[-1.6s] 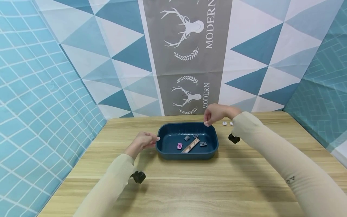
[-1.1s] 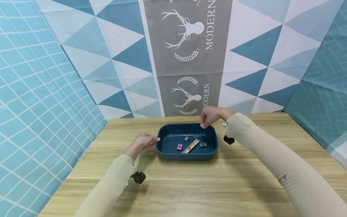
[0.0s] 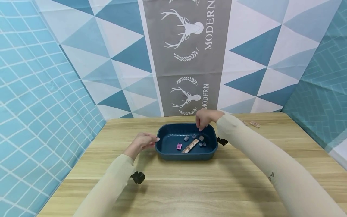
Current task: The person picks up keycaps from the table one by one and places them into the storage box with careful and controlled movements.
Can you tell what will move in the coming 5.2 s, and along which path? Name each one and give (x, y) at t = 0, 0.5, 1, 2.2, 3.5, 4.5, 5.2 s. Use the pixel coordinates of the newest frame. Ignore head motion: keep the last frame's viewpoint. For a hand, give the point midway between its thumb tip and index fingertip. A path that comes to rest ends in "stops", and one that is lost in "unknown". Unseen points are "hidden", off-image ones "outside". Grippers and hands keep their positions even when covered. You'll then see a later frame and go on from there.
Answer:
right hand: (196, 130) (204, 126) (215, 124) (237, 123) (233, 124) (231, 126) (232, 127)

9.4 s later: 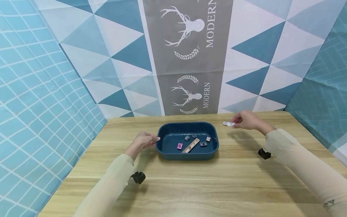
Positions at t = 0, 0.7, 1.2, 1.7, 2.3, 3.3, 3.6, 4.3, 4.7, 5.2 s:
wide white keycap: (230, 124) (227, 122) (222, 120) (216, 119) (211, 119) (200, 123) (197, 124) (190, 126) (190, 141) (190, 141)
right hand: (230, 126) (227, 124) (222, 122) (216, 121) (211, 121) (199, 125) (196, 126) (188, 128) (184, 127) (195, 125)

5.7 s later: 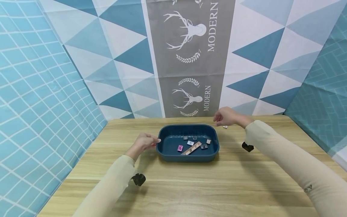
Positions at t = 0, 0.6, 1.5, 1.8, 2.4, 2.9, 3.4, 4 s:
right hand: (213, 124) (219, 123) (222, 126) stops

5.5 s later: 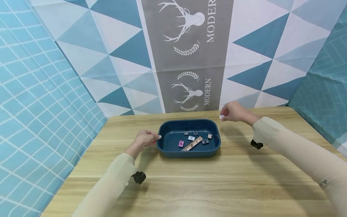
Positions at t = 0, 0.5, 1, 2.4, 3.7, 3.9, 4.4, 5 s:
small white keycap: (222, 117) (221, 117) (218, 120) (204, 120) (200, 123) (200, 123) (201, 134) (201, 134)
right hand: (220, 119) (219, 120) (216, 123) (202, 122) (199, 124) (199, 125) (199, 124) (215, 117)

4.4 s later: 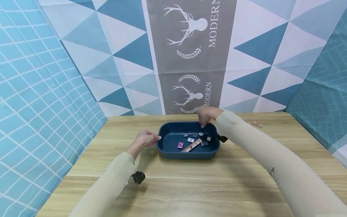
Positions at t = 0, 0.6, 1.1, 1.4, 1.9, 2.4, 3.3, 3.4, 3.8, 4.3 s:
long tan keycap: (246, 123) (246, 123) (246, 123) (246, 123) (246, 123) (244, 122) (242, 122) (242, 122) (242, 122) (239, 124)
right hand: (199, 125) (215, 119) (230, 120) (236, 120) (242, 121) (244, 122) (241, 123) (242, 124) (242, 125) (240, 126)

